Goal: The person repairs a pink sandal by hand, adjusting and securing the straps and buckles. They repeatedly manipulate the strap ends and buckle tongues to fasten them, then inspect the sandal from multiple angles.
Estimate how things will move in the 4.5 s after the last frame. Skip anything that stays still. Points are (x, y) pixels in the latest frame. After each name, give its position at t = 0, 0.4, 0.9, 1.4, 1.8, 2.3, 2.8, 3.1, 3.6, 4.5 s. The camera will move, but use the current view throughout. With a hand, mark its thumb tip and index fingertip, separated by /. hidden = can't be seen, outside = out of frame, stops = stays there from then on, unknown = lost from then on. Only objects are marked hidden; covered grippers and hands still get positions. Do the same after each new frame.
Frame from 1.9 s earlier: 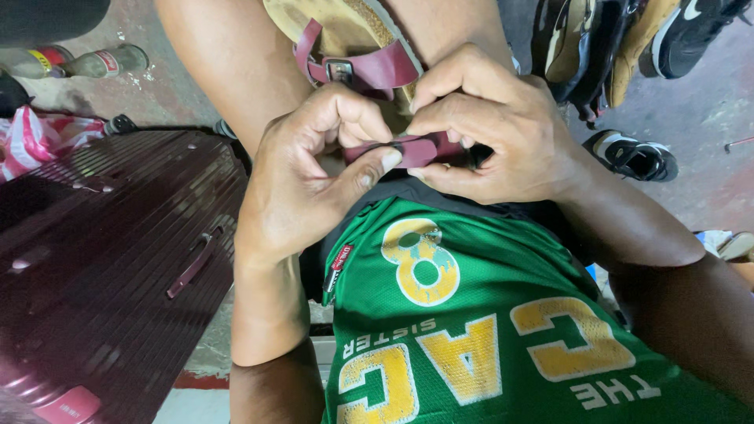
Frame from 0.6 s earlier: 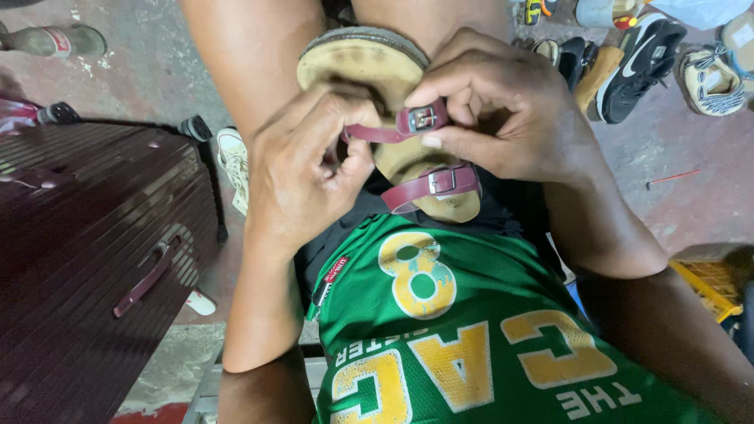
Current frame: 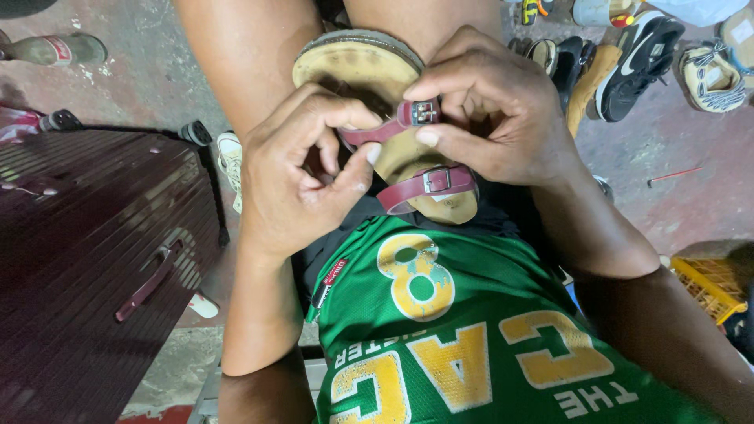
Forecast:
pink-strapped sandal with tan footbed: (395, 124) (395, 124) (394, 128) (398, 125) (399, 127) (388, 131) (381, 130) (388, 129) (390, 143) (369, 144)
left hand: (370, 149)/(366, 124) (348, 137)/(345, 127) (356, 135)/(350, 130) (373, 131)/(365, 130) (406, 148)/(382, 108) (397, 138)/(380, 111) (392, 140)/(375, 115) (395, 141)/(379, 112) (397, 156)/(380, 134) (382, 156)/(359, 130)
right hand: (419, 131)/(419, 97) (415, 130)/(417, 99) (419, 138)/(408, 110) (415, 137)/(403, 105) (420, 136)/(409, 104) (417, 127)/(436, 107) (421, 120)/(441, 120) (435, 120)/(450, 125) (438, 134)/(457, 131) (420, 129)/(429, 110)

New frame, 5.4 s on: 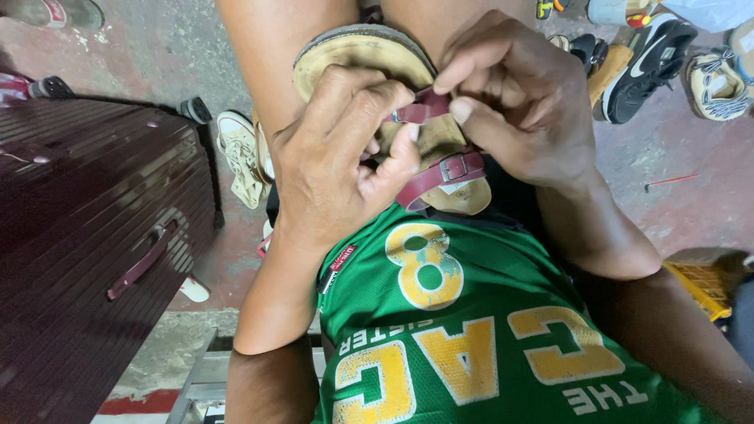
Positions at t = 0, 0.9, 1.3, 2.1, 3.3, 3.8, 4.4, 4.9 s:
pink-strapped sandal with tan footbed: (403, 118) (395, 119) (378, 120) (348, 142) (297, 144) (294, 138) (299, 140) (302, 140)
left hand: (411, 126)/(403, 96) (396, 143)/(383, 90) (378, 135)/(362, 87) (370, 166)/(354, 137) (321, 166)/(298, 146) (318, 154)/(295, 140) (320, 158)/(297, 142) (321, 160)/(297, 145)
right hand: (449, 103)/(447, 85) (419, 114)/(420, 98) (399, 117)/(397, 97) (392, 156)/(395, 143) (350, 150)/(352, 154) (340, 139)/(343, 136) (343, 150)/(344, 141) (354, 147)/(349, 140)

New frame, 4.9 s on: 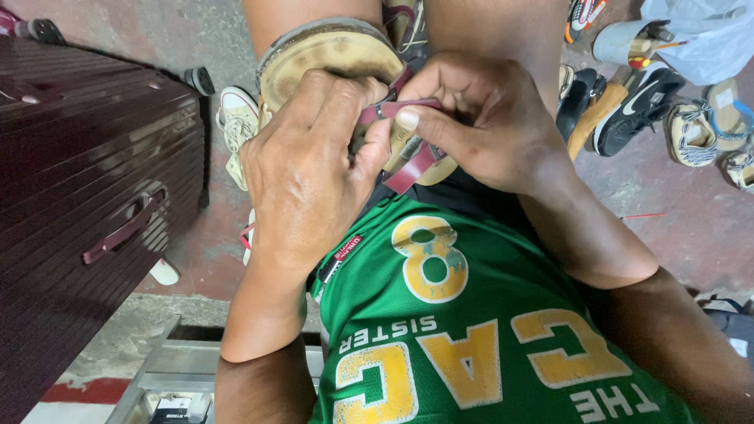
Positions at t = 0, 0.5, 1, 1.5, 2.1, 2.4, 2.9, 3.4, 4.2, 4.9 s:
pink-strapped sandal with tan footbed: (368, 101) (362, 99) (364, 101) (358, 99) (355, 99) (348, 98) (349, 98) (353, 103) (369, 104) (357, 99)
left hand: (387, 123)/(373, 100) (385, 125)/(374, 92) (387, 126)/(377, 95) (380, 124)/(368, 96) (382, 124)/(368, 94) (372, 120)/(361, 101) (369, 120)/(355, 90) (380, 125)/(363, 96) (392, 122)/(380, 106) (382, 118)/(368, 94)
right hand: (412, 119)/(408, 112) (403, 118)/(403, 119) (407, 121)/(408, 115) (405, 119)/(402, 112) (396, 117)/(401, 111) (387, 115)/(399, 114) (386, 111)/(397, 104) (401, 124)/(401, 117) (410, 114)/(414, 119) (398, 109)/(401, 102)

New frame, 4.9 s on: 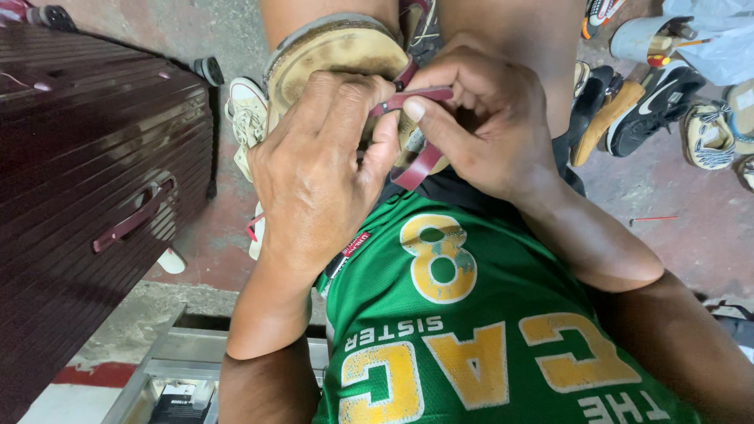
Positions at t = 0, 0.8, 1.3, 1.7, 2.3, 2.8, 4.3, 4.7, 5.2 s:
pink-strapped sandal with tan footbed: (370, 95) (372, 95) (370, 92) (371, 88) (373, 95) (375, 94) (381, 106) (377, 104) (364, 97)
left hand: (396, 116)/(382, 91) (403, 116)/(393, 91) (400, 112)/(385, 89) (399, 108)/(388, 86) (407, 119)/(394, 93) (407, 115)/(395, 92) (403, 136)/(395, 117) (409, 133)/(398, 113) (392, 121)/(380, 101)
right hand: (411, 106)/(414, 99) (405, 109)/(420, 107) (407, 104)/(417, 94) (415, 106)/(419, 100) (413, 111)/(420, 103) (423, 103)/(420, 97) (430, 117)/(438, 112) (437, 123)/(443, 119) (419, 118)/(441, 112)

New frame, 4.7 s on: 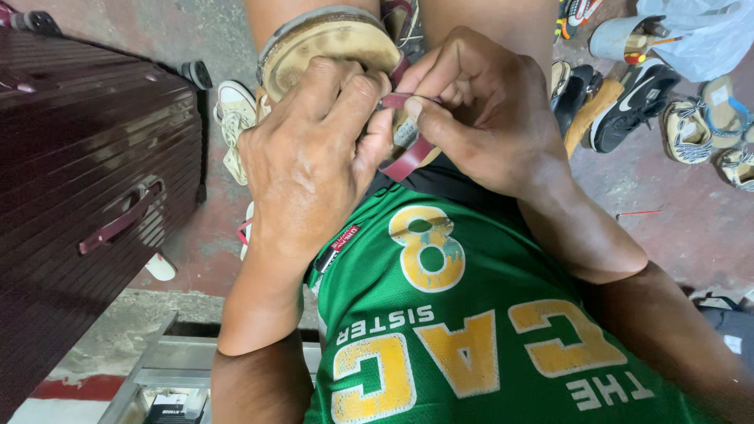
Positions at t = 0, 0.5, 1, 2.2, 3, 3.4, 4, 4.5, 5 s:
pink-strapped sandal with tan footbed: (358, 87) (346, 80) (349, 81) (354, 80) (358, 77) (366, 78) (364, 75) stops
left hand: (390, 113)/(378, 92) (373, 102)/(360, 80) (377, 103)/(362, 77) (377, 107)/(367, 92) (385, 102)/(370, 81) (395, 104)/(376, 82) (399, 101)/(379, 81) (398, 93)/(377, 77) (399, 98)/(384, 77)
right hand: (419, 107)/(424, 102) (401, 103)/(421, 96) (407, 102)/(417, 89) (394, 88)/(411, 86) (396, 83)/(408, 50) (407, 85)/(410, 71) (412, 90)/(412, 72) (417, 83)/(413, 50) (411, 82)/(411, 54)

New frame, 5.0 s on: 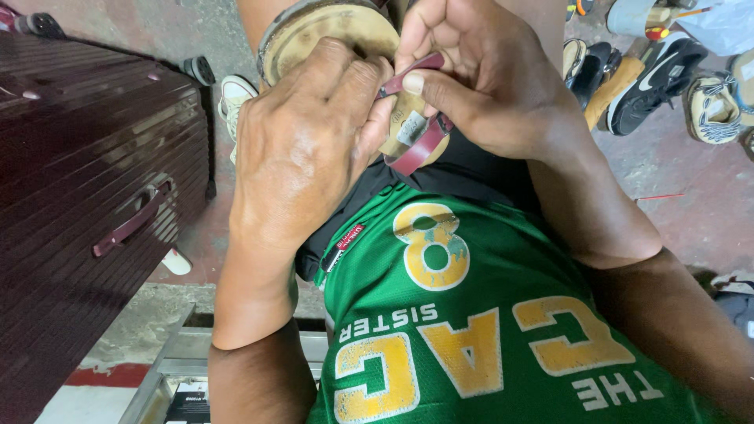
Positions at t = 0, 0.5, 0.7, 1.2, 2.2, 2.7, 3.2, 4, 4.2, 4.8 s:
pink-strapped sandal with tan footbed: (360, 75) (358, 78) (357, 82) (354, 80) (353, 101) (349, 104) (349, 107) (356, 115) (361, 116) (355, 126)
left hand: (393, 103)/(376, 82) (383, 95)/(373, 65) (377, 104)/(365, 65) (366, 107)/(348, 93) (364, 132)/(352, 100) (387, 133)/(363, 109) (379, 128)/(356, 120) (393, 122)/(361, 113) (401, 135)/(369, 107) (364, 147)/(330, 139)
right hand: (407, 82)/(406, 54) (393, 80)/(403, 41) (395, 87)/(399, 70) (391, 85)/(388, 53) (410, 111)/(398, 108) (386, 119)/(398, 106) (390, 117)/(394, 106) (401, 116)/(401, 100) (409, 114)/(396, 67) (460, 95)/(403, 83)

